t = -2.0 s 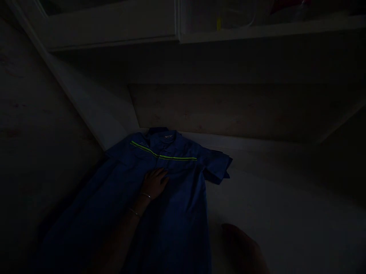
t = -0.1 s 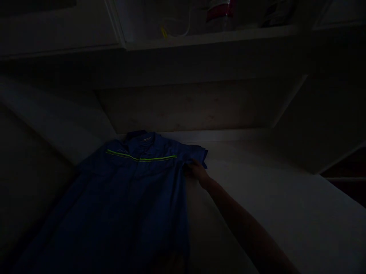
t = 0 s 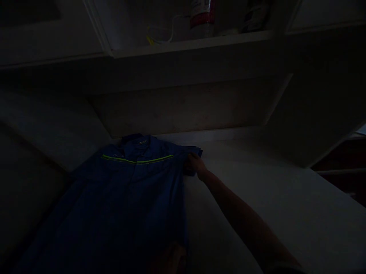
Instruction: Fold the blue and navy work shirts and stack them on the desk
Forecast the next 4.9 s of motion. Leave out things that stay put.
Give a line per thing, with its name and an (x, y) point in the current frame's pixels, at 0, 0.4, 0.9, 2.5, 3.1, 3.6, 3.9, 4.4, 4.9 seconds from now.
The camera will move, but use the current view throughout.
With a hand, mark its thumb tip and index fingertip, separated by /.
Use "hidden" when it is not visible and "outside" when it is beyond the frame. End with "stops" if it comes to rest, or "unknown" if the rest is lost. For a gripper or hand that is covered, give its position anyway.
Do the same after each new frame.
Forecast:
blue short-sleeved work shirt: (123, 207) (189, 208) (215, 211) (209, 204) (215, 214) (213, 215) (216, 213) (220, 206) (221, 200)
right hand: (188, 154)/(187, 151) (235, 131)/(230, 129) unknown

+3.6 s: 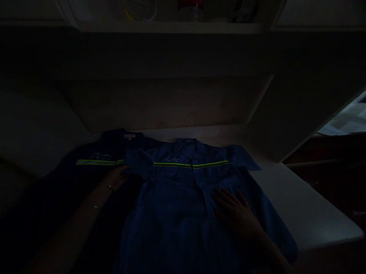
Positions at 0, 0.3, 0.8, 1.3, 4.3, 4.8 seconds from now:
blue short-sleeved work shirt: (197, 209) (199, 208) (203, 201) (204, 196) hidden hidden
left hand: (130, 165)/(130, 165) (155, 159)/(154, 148) (179, 169)/(177, 159) (178, 169)/(177, 161) unknown
right hand: (217, 212)/(212, 197) (217, 212)/(212, 196) (221, 207)/(215, 195) (253, 155)/(253, 157) unknown

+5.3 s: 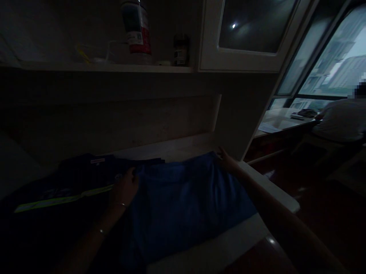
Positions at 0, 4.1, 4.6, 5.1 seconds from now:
blue short-sleeved work shirt: (189, 202) (211, 160) stops
navy work shirt with chest logos: (66, 221) (150, 240) (155, 234) (155, 232)
left hand: (141, 175)/(139, 171) (78, 223)/(83, 209) (85, 209)/(85, 213) (63, 205)/(64, 200)

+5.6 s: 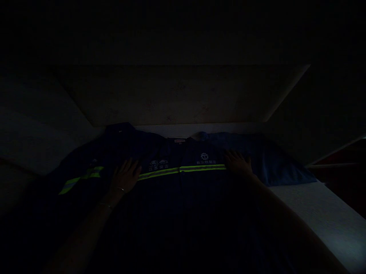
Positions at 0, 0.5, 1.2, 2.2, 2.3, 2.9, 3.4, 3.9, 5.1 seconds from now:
navy work shirt with chest logos: (182, 209) (180, 211) (182, 210) (182, 216) (183, 217) (183, 222) (185, 220) (183, 218) (190, 211)
left hand: (139, 171)/(138, 162) (139, 170)/(137, 162) (137, 174)/(140, 166) (158, 196)/(157, 181) (165, 209)/(164, 192) outside/(179, 247) (84, 215)/(88, 211) (133, 177)/(131, 168) (153, 179)/(150, 169)
right hand: (227, 159)/(225, 153) (227, 158)/(226, 153) (227, 159)/(225, 154) (206, 173)/(206, 162) (198, 186)/(198, 172) (183, 261)/(175, 233) (247, 225)/(243, 216) (242, 227)/(237, 217) (243, 159)/(244, 159)

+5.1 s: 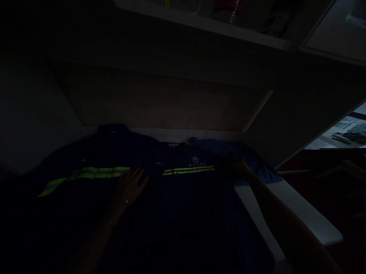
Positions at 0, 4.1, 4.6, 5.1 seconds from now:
navy work shirt with chest logos: (180, 213) (179, 177) (217, 156) (215, 170)
right hand: (228, 160)/(230, 161) (220, 153)/(217, 153) unknown

